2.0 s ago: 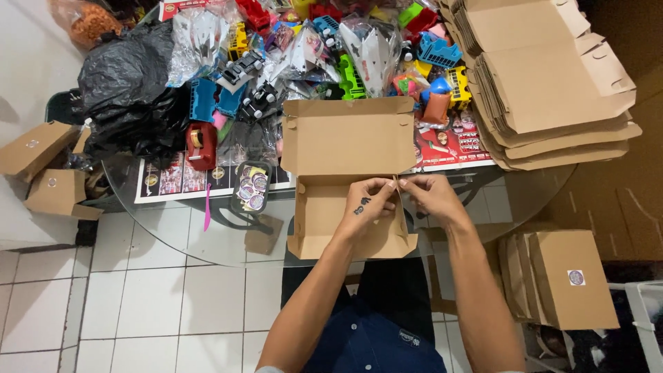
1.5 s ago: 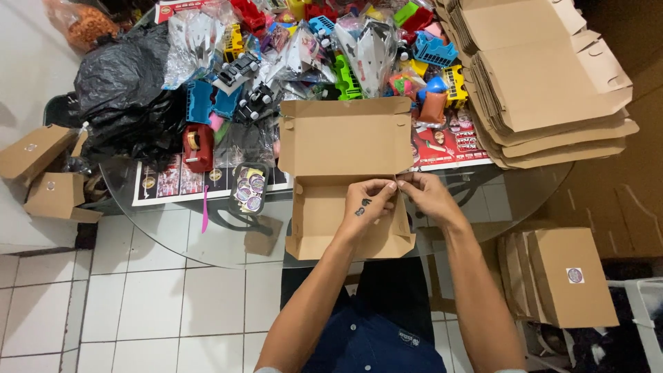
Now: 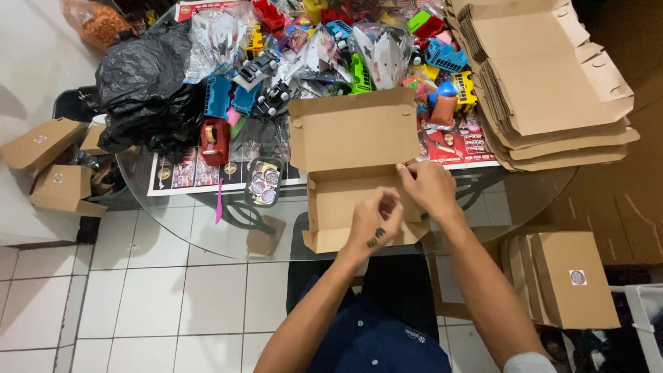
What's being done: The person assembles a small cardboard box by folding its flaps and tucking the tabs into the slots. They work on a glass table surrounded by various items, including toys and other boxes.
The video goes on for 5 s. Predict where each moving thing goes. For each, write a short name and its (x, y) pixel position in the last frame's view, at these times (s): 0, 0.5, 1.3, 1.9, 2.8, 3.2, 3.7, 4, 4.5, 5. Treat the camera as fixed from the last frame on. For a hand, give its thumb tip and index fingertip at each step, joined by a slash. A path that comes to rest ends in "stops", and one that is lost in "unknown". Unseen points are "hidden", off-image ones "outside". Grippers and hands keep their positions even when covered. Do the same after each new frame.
left hand: (401, 208)/(400, 201) (420, 235)/(411, 240) (413, 212)/(412, 216) (413, 213)/(410, 218) (417, 215)/(415, 216) (416, 213)/(414, 214) (418, 212)/(417, 213) (414, 212)/(413, 215) (416, 215)/(413, 212) (361, 205)/(368, 192)
right hand: (398, 171)/(405, 183) (416, 208)/(426, 219) (421, 210)/(419, 215) (422, 210)/(419, 215) (419, 212)/(414, 215) (419, 209)/(416, 207) (426, 207)/(420, 209) (425, 206)/(422, 210) (426, 206)/(430, 215) (426, 211)/(434, 224)

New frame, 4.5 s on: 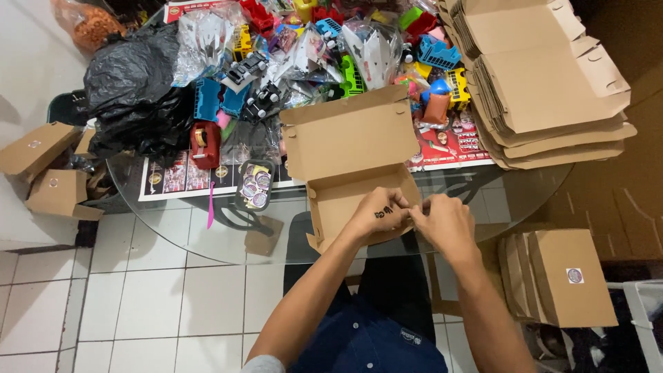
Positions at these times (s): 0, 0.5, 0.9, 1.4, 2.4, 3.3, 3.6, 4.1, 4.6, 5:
brown cardboard box with hinged lid: (355, 171) (359, 172) (358, 171) (357, 169) (364, 167) (363, 167) (364, 167) stops
left hand: (409, 217)/(406, 213) (352, 208)/(359, 195) (317, 219)/(307, 224) (317, 223)/(313, 219) (320, 223)/(317, 232) (327, 224)/(326, 233) (334, 228)/(333, 236) (334, 227)/(334, 232) (334, 227)/(336, 231) (333, 228)/(337, 228)
right hand: (419, 207)/(424, 217) (420, 212)/(428, 225) (416, 213)/(426, 227) (412, 211)/(418, 227) (333, 241)/(336, 245) (334, 223)/(339, 228) (341, 225)/(339, 231) (344, 222)/(342, 227) (346, 217)/(345, 231) (343, 224)/(336, 225)

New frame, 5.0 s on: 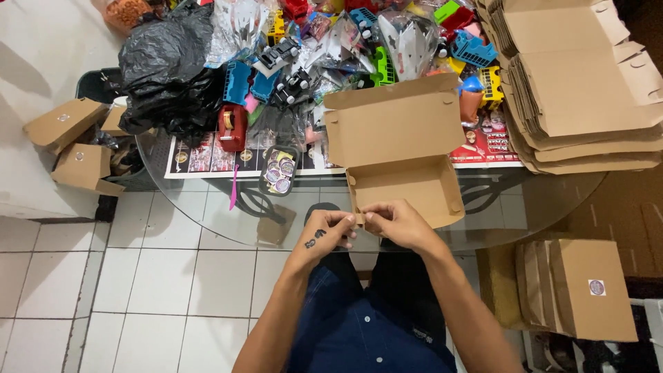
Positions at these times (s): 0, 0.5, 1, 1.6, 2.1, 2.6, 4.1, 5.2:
brown cardboard box with hinged lid: (396, 159) (395, 159) (397, 158) (398, 159) (401, 161) (404, 167) (395, 185) (406, 187)
left hand: (356, 219)/(359, 220) (362, 218)/(361, 217) (362, 217)/(357, 215) (343, 197)/(351, 199) (342, 194)/(348, 197) (341, 197)/(347, 200) (337, 160)/(335, 155) (334, 174)/(335, 174)
right hand: (366, 217)/(358, 217) (362, 221)/(357, 222) (361, 218)/(362, 218) (353, 222)/(360, 224) (356, 221)/(364, 224) (365, 232)/(375, 233) (404, 208)/(407, 202) (346, 180)/(358, 185)

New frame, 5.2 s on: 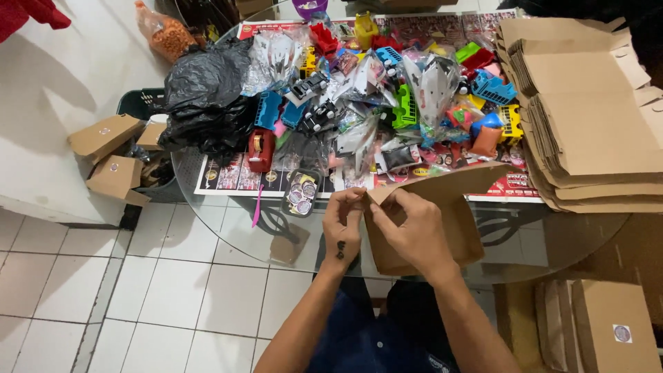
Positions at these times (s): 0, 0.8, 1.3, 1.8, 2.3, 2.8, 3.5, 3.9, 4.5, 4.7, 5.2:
left hand: (357, 200)/(358, 200) (373, 206)/(375, 203) (376, 204)/(376, 199) (375, 204)/(377, 198) (379, 208)/(380, 200) (381, 206)/(382, 202) (378, 204)/(379, 195) (379, 200)/(379, 196) (362, 223)/(378, 187) (382, 223)/(392, 191) (409, 192)/(422, 189)
right hand: (368, 208)/(379, 213) (380, 215)/(381, 215) (379, 211)/(379, 210) (383, 208)/(384, 211) (385, 208)/(380, 210) (384, 202)/(378, 202) (382, 198)/(392, 195) (378, 201)/(373, 207) (372, 195)/(376, 214) (362, 204)/(368, 212) (460, 225)/(471, 245)

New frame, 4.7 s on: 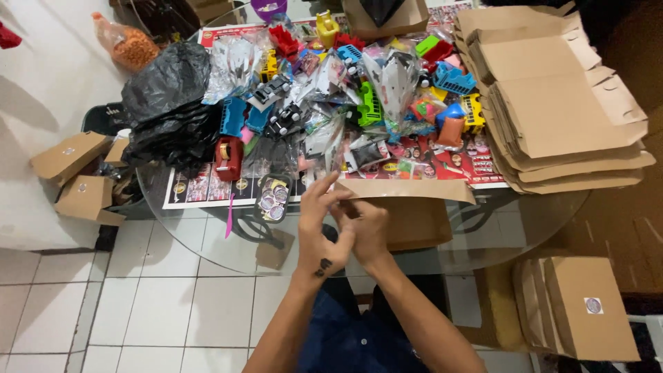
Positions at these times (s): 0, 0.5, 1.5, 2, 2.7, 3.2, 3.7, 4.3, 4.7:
brown cardboard box with hinged lid: (399, 212) (399, 214) (401, 224) (401, 220) (386, 217) (378, 215) (373, 212) (375, 213) (377, 217)
left hand: (347, 223)/(352, 191) (374, 189)/(385, 185) (384, 202)/(388, 206) (371, 193)/(377, 199) (448, 251)/(437, 242) (440, 204)/(438, 204) (437, 200)/(435, 205) (439, 202)/(439, 202) (446, 200)/(446, 199)
right hand: (329, 205)/(336, 213) (423, 218)/(436, 236) (406, 211)/(399, 214) (426, 215)/(446, 193) (451, 193)/(454, 186) (456, 198)/(454, 188) (447, 192)/(441, 191) (445, 197)/(442, 195) (454, 200)/(451, 198)

